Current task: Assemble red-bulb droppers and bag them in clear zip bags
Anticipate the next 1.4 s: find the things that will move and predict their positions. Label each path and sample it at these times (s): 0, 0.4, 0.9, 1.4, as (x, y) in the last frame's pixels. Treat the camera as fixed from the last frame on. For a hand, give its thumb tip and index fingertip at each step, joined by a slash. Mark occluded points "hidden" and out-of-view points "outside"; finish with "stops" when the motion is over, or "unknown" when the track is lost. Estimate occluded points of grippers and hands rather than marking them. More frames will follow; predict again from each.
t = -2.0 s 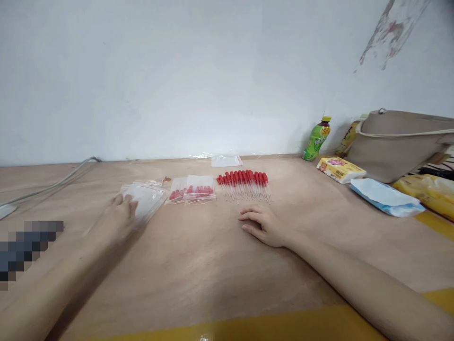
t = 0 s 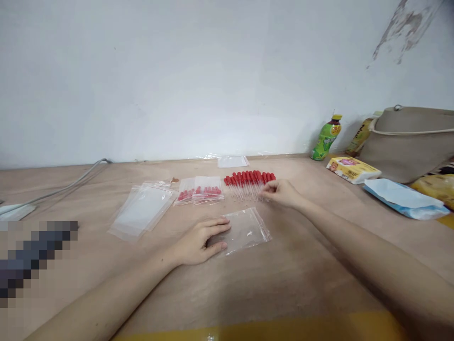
right hand: (259, 194)/(262, 197) (256, 172)/(257, 173) (277, 183)/(280, 190) (283, 192)/(286, 198)

